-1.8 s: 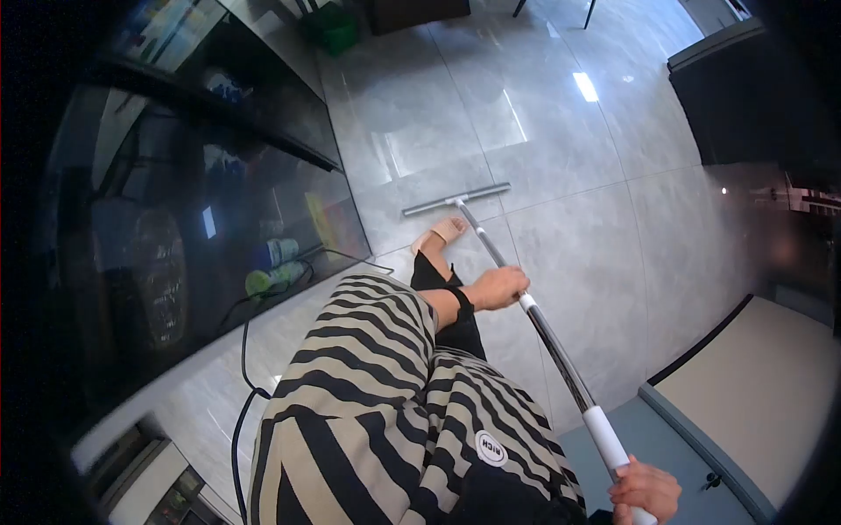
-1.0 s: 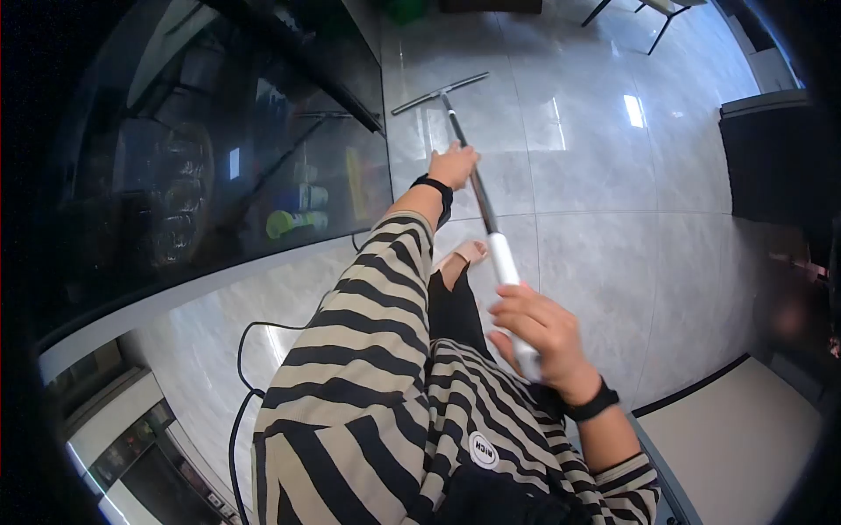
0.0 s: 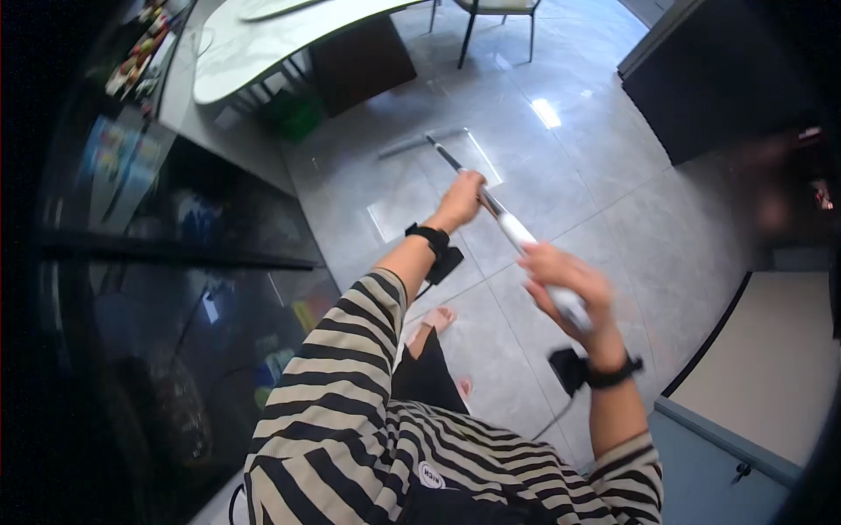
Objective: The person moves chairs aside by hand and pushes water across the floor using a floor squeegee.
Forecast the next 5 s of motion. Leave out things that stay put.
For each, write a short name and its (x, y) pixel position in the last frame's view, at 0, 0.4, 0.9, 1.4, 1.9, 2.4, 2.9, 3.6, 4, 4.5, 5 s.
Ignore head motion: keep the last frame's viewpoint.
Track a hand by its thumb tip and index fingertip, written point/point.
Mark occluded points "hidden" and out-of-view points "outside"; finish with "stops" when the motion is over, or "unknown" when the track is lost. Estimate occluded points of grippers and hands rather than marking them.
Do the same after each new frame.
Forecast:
long-handled floor squeegee: (481, 194) (482, 154) (484, 424) (484, 524) (402, 311) (443, 470) (513, 435) (594, 218) (559, 379) outside (622, 409)
left hand: (480, 195)/(481, 184) (475, 160)/(480, 155) (494, 402)/(482, 392) (484, 490)/(486, 487) (408, 286)/(412, 279) (456, 439)/(450, 434) (509, 401)/(510, 397) (575, 221)/(585, 209) (538, 362)/(543, 362) outside (605, 380)/(613, 376)
right hand: (532, 286)/(533, 279) (501, 206)/(505, 205) outside outside (450, 452)/(451, 451) outside outside (596, 256)/(601, 256) (544, 504)/(548, 506) outside (609, 485)/(618, 483)

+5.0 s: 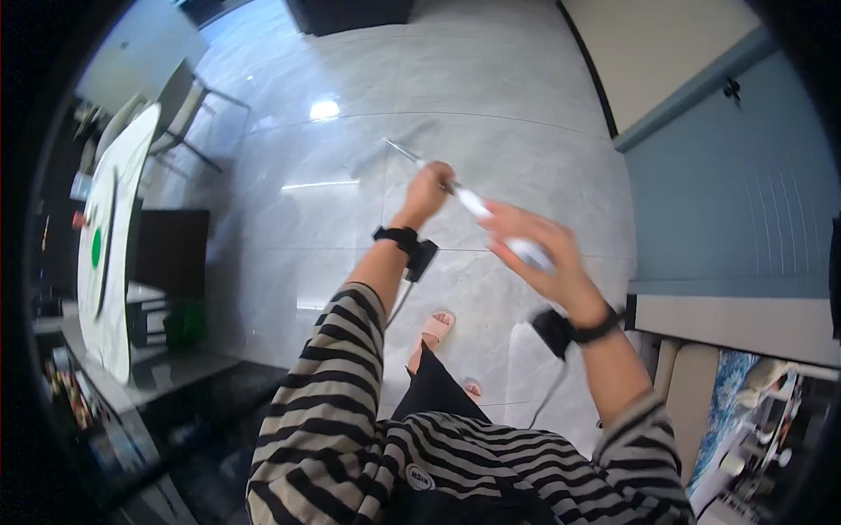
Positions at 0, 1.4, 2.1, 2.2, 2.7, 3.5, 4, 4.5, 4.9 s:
long-handled floor squeegee: (451, 185) outside (642, 313) (646, 326) (619, 449) (583, 454) outside outside outside
left hand: (452, 189)/(452, 178) (582, 505)/(580, 502) (633, 304)/(629, 292) (639, 321)/(629, 319) (601, 507)/(590, 508) outside outside outside outside
right hand: (500, 251)/(496, 236) outside (641, 373)/(655, 355) (637, 393)/(651, 368) (571, 381)/(576, 370) (567, 404)/(567, 405) (490, 519)/(492, 516) (551, 489)/(551, 486) (559, 483)/(559, 480)

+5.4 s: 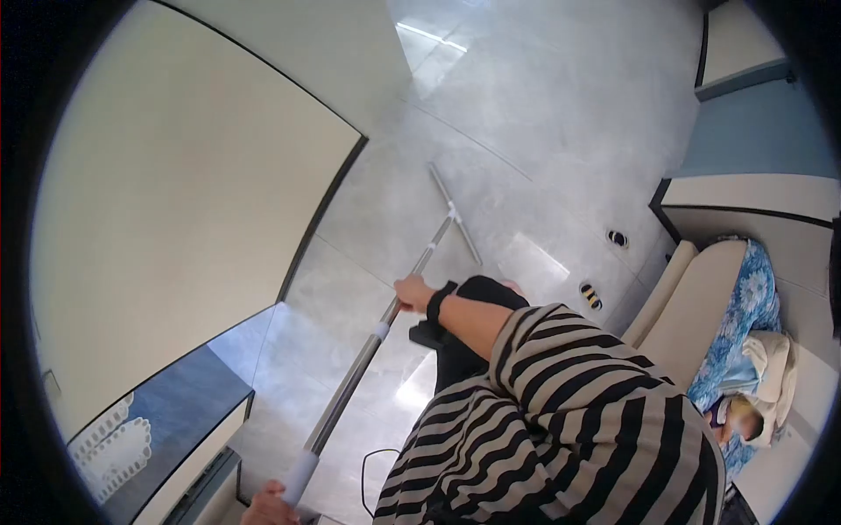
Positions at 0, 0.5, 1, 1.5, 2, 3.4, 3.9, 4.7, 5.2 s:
long-handled floor squeegee: (381, 329) (491, 124) (535, 15) (499, 27) (443, 200) hidden outside outside outside
left hand: outside (251, 255)/(268, 263) (560, 30)/(542, 26) (526, 39)/(522, 42) (469, 377)/(461, 388) unknown
right hand: (399, 298)/(399, 296) (499, 118)/(502, 125) (529, 34)/(530, 37) (491, 48)/(495, 49) (437, 201)/(451, 204) unknown

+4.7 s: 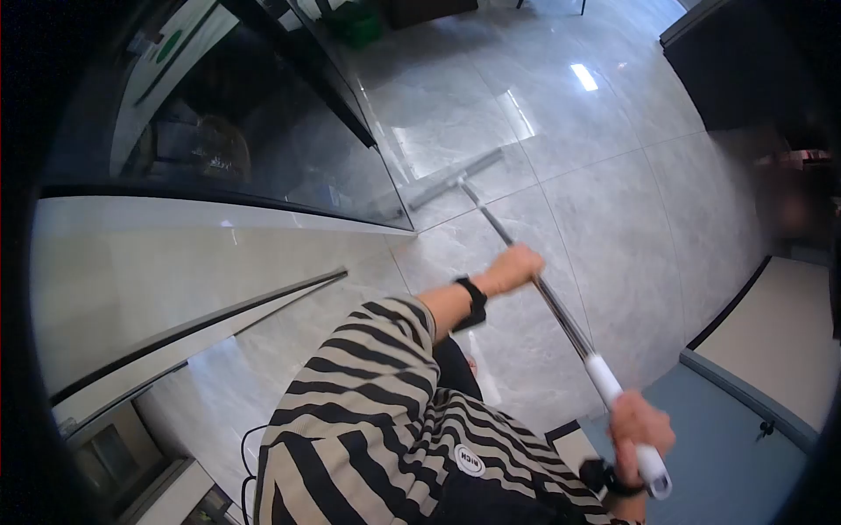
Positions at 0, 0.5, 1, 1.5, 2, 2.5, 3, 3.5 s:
long-handled floor squeegee: (536, 280) (604, 256) (568, 237) (433, 503) outside (418, 506) (325, 468) (240, 469)
left hand: (538, 278)/(527, 270) (588, 255)/(588, 248) (556, 240)/(562, 228) (462, 471)/(450, 465) outside outside (275, 518)/(270, 515) (205, 517)/(208, 517)
right hand: (618, 437)/(617, 432) (667, 429)/(667, 426) (572, 348)/(580, 342) outside outside (446, 492)/(449, 489) (366, 429)/(366, 428) (268, 441)/(269, 440)

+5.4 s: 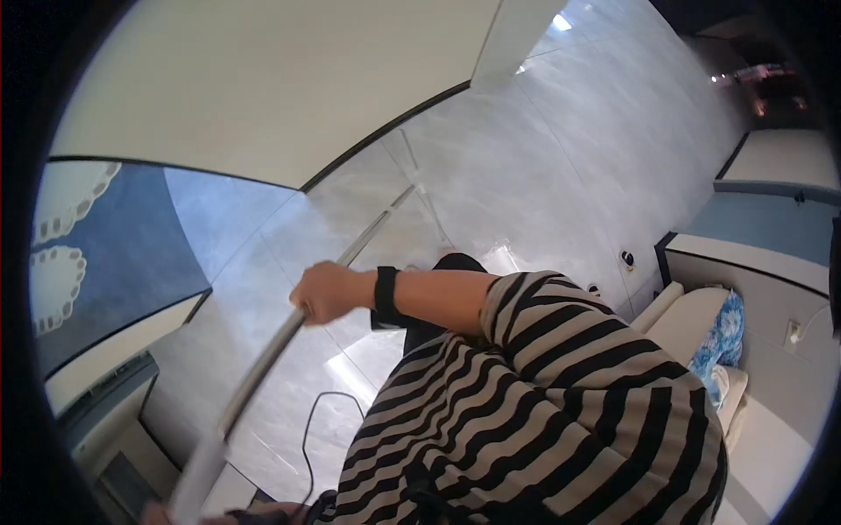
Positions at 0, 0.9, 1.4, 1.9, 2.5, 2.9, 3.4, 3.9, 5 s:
long-handled floor squeegee: (298, 315) (564, 195) (321, 328) (493, 298) (627, 269) (599, 278) (357, 388) (348, 454) (289, 423)
right hand: (307, 319)/(314, 308) (553, 203)/(560, 202) (335, 310)/(343, 306) unknown

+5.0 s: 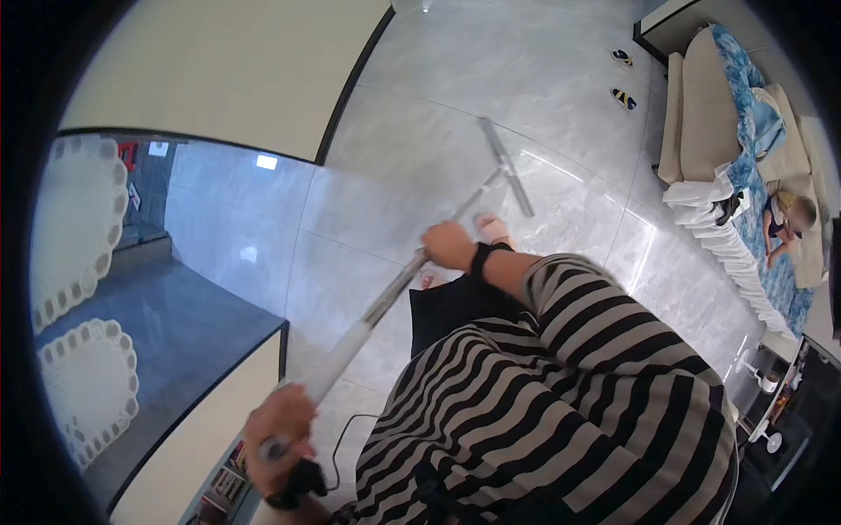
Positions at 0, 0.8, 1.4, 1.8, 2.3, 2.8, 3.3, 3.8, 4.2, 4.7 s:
long-handled floor squeegee: (419, 259) (469, 315) (396, 238) (289, 230) (228, 340) (281, 97) (354, 19) (296, 130) (265, 293) (261, 363)
left hand: (322, 455)/(304, 427) (221, 465)/(248, 455) (294, 355)/(290, 355) (220, 352)/(228, 352) (176, 462)/(185, 460) (196, 220)/(186, 210) (326, 26)/(312, 34) (244, 207)/(236, 215) (247, 420)/(239, 424) (257, 496)/(251, 493)
right hand: (427, 251)/(434, 248) (468, 288)/(479, 285) (433, 218)/(430, 216) (333, 213)/(331, 211) (265, 323)/(263, 319) (341, 94)/(338, 92) (379, 32)/(380, 22) (343, 128)/(334, 125) (309, 266)/(303, 263) (299, 323)/(291, 323)

